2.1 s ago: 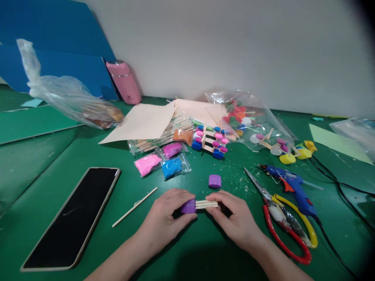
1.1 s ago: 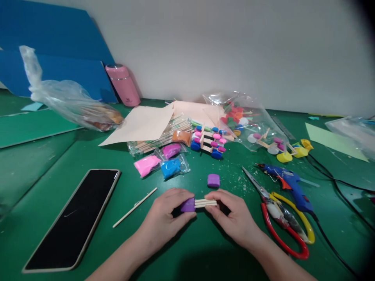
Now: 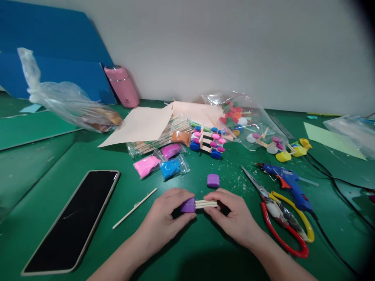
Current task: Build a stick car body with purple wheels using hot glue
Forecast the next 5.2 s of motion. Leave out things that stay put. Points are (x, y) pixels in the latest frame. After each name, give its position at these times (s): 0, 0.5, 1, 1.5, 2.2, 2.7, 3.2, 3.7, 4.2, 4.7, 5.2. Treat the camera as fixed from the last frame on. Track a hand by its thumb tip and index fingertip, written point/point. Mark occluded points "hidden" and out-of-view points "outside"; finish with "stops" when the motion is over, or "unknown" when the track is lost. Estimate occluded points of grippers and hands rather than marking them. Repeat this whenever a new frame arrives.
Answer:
left hand: (194, 213)/(199, 201) (194, 213)/(198, 201) (194, 213)/(198, 200) (193, 212)/(197, 201) (193, 213)/(196, 202) (193, 212)/(196, 203) (192, 211)/(196, 201) (192, 211)/(196, 199) (192, 211)/(196, 200) (192, 211)/(196, 200) (190, 212)/(194, 195)

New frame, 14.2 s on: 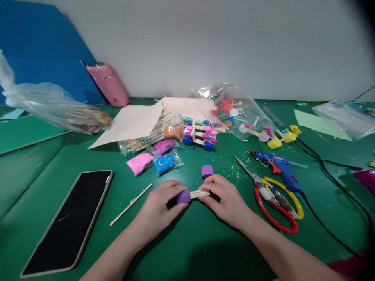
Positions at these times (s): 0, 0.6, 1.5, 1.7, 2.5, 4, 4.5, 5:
wooden stick bundle with purple end block: (193, 194) (193, 194) (193, 195) (193, 193) (189, 196) (184, 197) stops
purple clay block: (207, 171) (207, 171) (207, 171) (207, 171) (207, 171) (207, 193) stops
left hand: (186, 201)/(192, 197) (186, 200)/(192, 197) (185, 199)/(191, 195) (185, 199)/(191, 194) (179, 206)/(185, 200) (175, 203)/(180, 193) (175, 202)/(180, 193) (175, 203)/(180, 190)
right hand: (202, 195)/(198, 193) (201, 196)/(198, 193) (202, 196)/(197, 192) (201, 199)/(196, 183) (240, 167)/(238, 179) (215, 199)/(205, 187) (216, 199)/(205, 186) (210, 201)/(204, 183)

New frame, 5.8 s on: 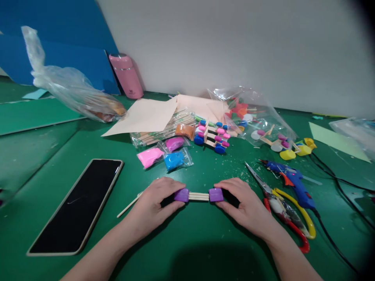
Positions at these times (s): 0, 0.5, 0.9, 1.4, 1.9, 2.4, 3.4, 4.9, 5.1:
wooden stick bundle with purple end block: (192, 196) (192, 195) (192, 196) (192, 195) (192, 196) (193, 195) (204, 195) (204, 193) (204, 196)
purple clay block: (216, 195) (216, 196) (216, 196) (216, 195) (216, 195) (217, 196) (224, 195) (232, 192) (232, 192)
left hand: (183, 201)/(188, 191) (183, 201)/(188, 191) (183, 200)/(188, 190) (184, 201)/(189, 190) (184, 201)/(188, 188) (184, 199)/(189, 189) (205, 199)/(209, 191) (201, 195)/(206, 196) (203, 196)/(208, 200)
right hand: (218, 200)/(213, 188) (218, 202)/(213, 191) (218, 202)/(213, 190) (218, 201)/(212, 190) (218, 202)/(212, 190) (218, 203)/(213, 191) (220, 203)/(215, 188) (236, 197)/(235, 173) (284, 181)/(289, 172)

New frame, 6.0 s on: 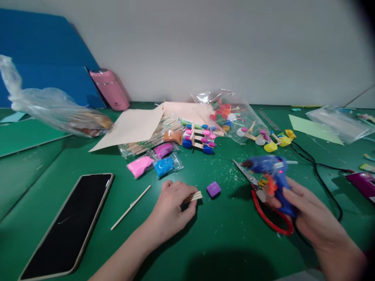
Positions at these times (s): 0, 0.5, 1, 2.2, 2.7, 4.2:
blue hot glue gun: (274, 177) (249, 197) (252, 202) (249, 203) (246, 196) (247, 195)
right hand: (278, 186)/(269, 189) (255, 209)/(246, 199) (256, 217)/(256, 229) (253, 216)/(251, 224) (251, 209)/(247, 215) (251, 209)/(249, 216)

